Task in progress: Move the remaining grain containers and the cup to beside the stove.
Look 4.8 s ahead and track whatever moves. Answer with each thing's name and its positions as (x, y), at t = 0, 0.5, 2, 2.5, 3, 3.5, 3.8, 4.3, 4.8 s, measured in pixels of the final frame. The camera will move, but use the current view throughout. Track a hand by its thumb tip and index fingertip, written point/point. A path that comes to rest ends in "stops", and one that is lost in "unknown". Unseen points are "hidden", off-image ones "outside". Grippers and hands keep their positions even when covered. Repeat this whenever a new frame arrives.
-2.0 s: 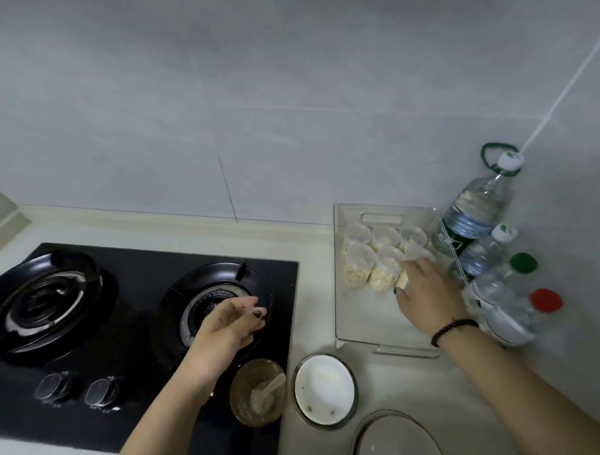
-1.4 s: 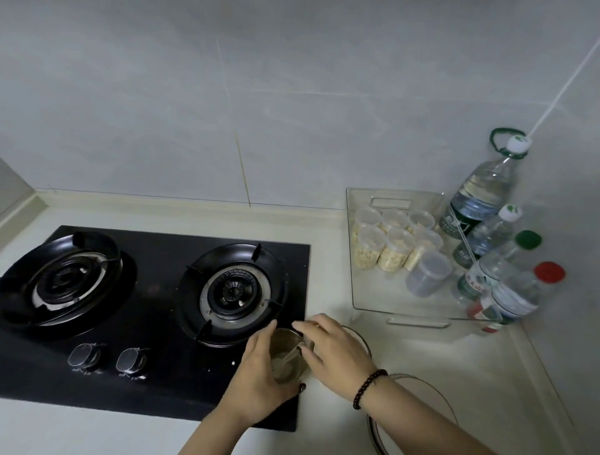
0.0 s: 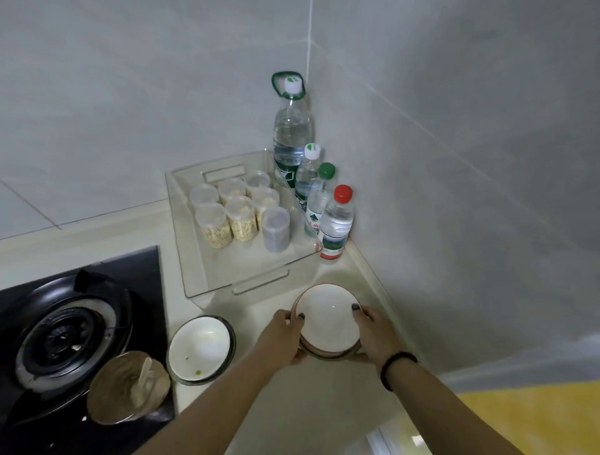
amber cup with spoon: (128, 387) (128, 387) (128, 387) (128, 387) (128, 387) (133, 381) (137, 380) (208, 346) (220, 338)
stack of red-rimmed white bowls: (328, 321) (342, 291) stops
stack of small dark-rimmed bowls: (201, 350) (201, 350) (258, 327) (287, 316) (291, 313) stops
left hand: (300, 311)/(297, 317) (319, 280)/(316, 286) (236, 338)/(246, 338) (265, 323)/(274, 326) (150, 372)/(167, 360) (62, 396)/(101, 375) (56, 388)/(116, 367) (158, 334)/(195, 327) (185, 316)/(216, 313)
right hand: (354, 304)/(348, 308) (367, 283)/(363, 289) (286, 333)/(275, 318) (312, 325)/(306, 318) (274, 370)/(268, 367) (123, 424)/(139, 342) (126, 423)/(136, 348) (206, 383)/(205, 336) (205, 371)/(230, 316)

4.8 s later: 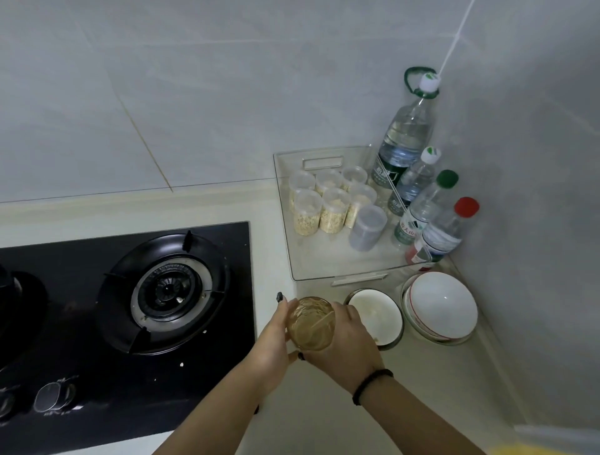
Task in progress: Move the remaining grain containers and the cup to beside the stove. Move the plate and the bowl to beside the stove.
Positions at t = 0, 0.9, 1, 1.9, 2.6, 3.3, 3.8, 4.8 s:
amber cup with spoon: (312, 325) (323, 318) (323, 318) hidden hidden hidden hidden hidden
left hand: (285, 295)/(308, 299) (269, 315)/(286, 314) (261, 325)/(276, 320) unknown
right hand: (299, 352)/(323, 305) (341, 346)/(339, 301) (339, 349)/(332, 311) outside unknown

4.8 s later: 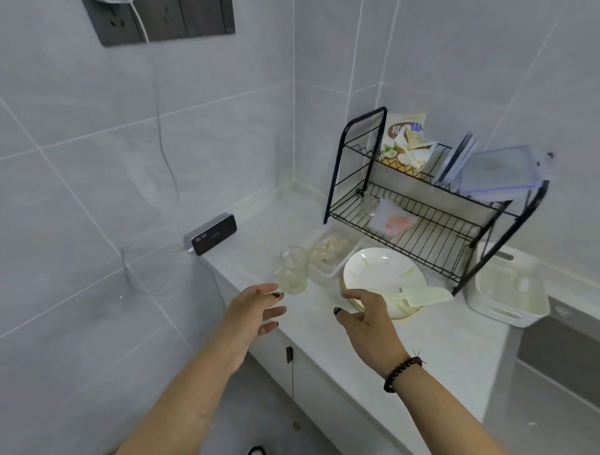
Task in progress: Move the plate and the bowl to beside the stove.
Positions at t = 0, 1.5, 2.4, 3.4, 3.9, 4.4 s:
clear glass mug: (292, 269) (348, 269) (452, 342) (430, 317) (438, 330) (450, 330)
white plates with green leaf pattern: (383, 281) (383, 281) (383, 281) (382, 283) (380, 285) (395, 292)
pale green knife: (412, 297) (412, 297) (413, 294) (334, 274) (344, 274) (360, 272)
left hand: (274, 296)/(279, 287) (331, 257)/(329, 280) (395, 299)/(394, 292) (353, 283)/(347, 297) (353, 290)/(347, 295) (362, 290)/(361, 292)
right hand: (338, 308)/(342, 294) (344, 283)/(359, 243) (432, 342)/(462, 314) (411, 319)/(434, 289) (417, 330)/(443, 303) (425, 329)/(457, 299)

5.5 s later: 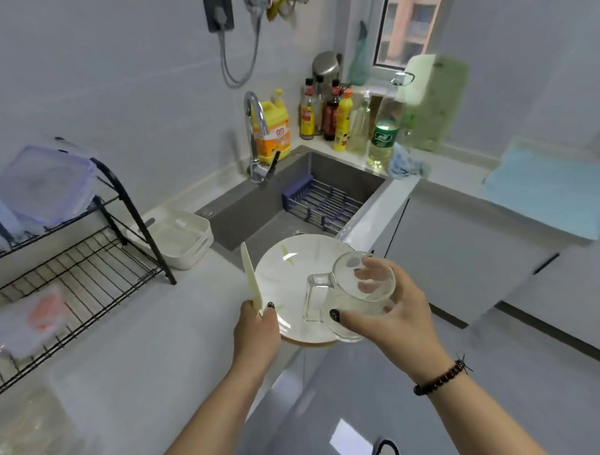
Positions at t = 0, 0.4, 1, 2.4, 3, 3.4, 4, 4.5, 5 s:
clear glass mug: (357, 293) (515, 263) outside outside outside outside outside outside outside
white plates with green leaf pattern: (307, 288) (429, 261) outside outside outside outside outside outside outside
pale green knife: (252, 280) (380, 243) (558, 209) outside outside outside outside outside outside
left hand: (267, 303)/(269, 304) (392, 267)/(392, 270) (568, 234)/(565, 241) outside outside outside outside outside outside
right hand: (340, 321)/(356, 264) (515, 279)/(518, 235) outside outside outside outside outside outside outside

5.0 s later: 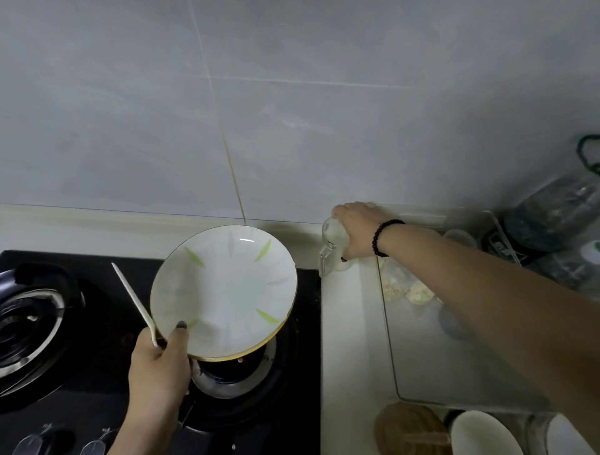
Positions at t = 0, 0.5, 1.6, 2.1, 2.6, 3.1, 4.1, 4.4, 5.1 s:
amber cup with spoon: (411, 432) (411, 432) (411, 432) (403, 429) (354, 447) (337, 314) (336, 298) (343, 299) (343, 299)
stack of small dark-rimmed bowls: (485, 438) (485, 438) (485, 438) (485, 438) (485, 438) (485, 438) (485, 438) (485, 438) (474, 444)
white plates with green leaf pattern: (224, 292) (228, 292) (267, 394) (241, 442) (203, 423) (179, 346) (182, 362) (200, 410) outside
pale green knife: (137, 303) (140, 305) (161, 406) outside outside (69, 378) (65, 403) (68, 451) outside
left hand: (182, 321)/(186, 325) (187, 323)/(192, 323) (213, 437)/(218, 438) outside outside (133, 387)/(137, 389) (135, 414)/(141, 414) outside outside
right hand: (340, 258)/(337, 221) (355, 251)/(345, 224) outside/(438, 435) outside/(416, 406) outside/(346, 410) (334, 343)/(338, 291) (337, 315)/(339, 268) (361, 328)/(367, 279) outside/(506, 441)

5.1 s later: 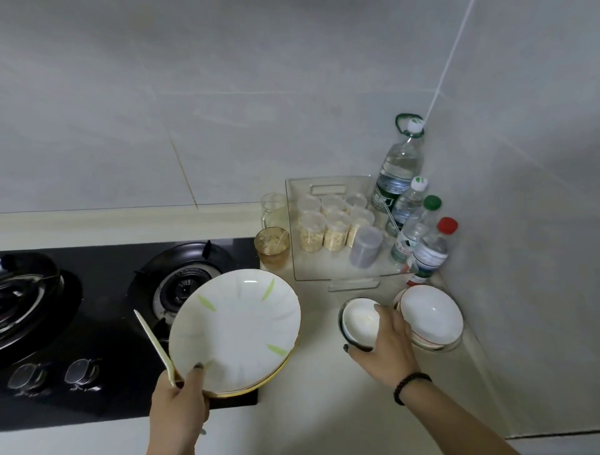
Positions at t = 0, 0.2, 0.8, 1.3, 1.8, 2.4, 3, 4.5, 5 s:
white plates with green leaf pattern: (235, 332) (248, 350) (290, 368) (292, 363) stops
pale green knife: (157, 345) (174, 359) (233, 357) (240, 348) (245, 344) (227, 342) (290, 363) hidden (294, 354)
left hand: (198, 367)/(200, 373) (210, 383)/(209, 396) (249, 386)/(245, 400) (250, 371)/(248, 380) (251, 367)/(243, 377) (228, 363)/(222, 363) (277, 384)/(276, 386) (331, 314)/(327, 306) (252, 370)/(249, 363)
right hand: (347, 348)/(375, 307) (359, 343)/(372, 319) (333, 392)/(330, 391) (329, 391)/(330, 384) (326, 393)/(328, 388) (333, 389)/(340, 384) (286, 367)/(283, 369) (379, 335)/(379, 332) (376, 339)/(376, 330)

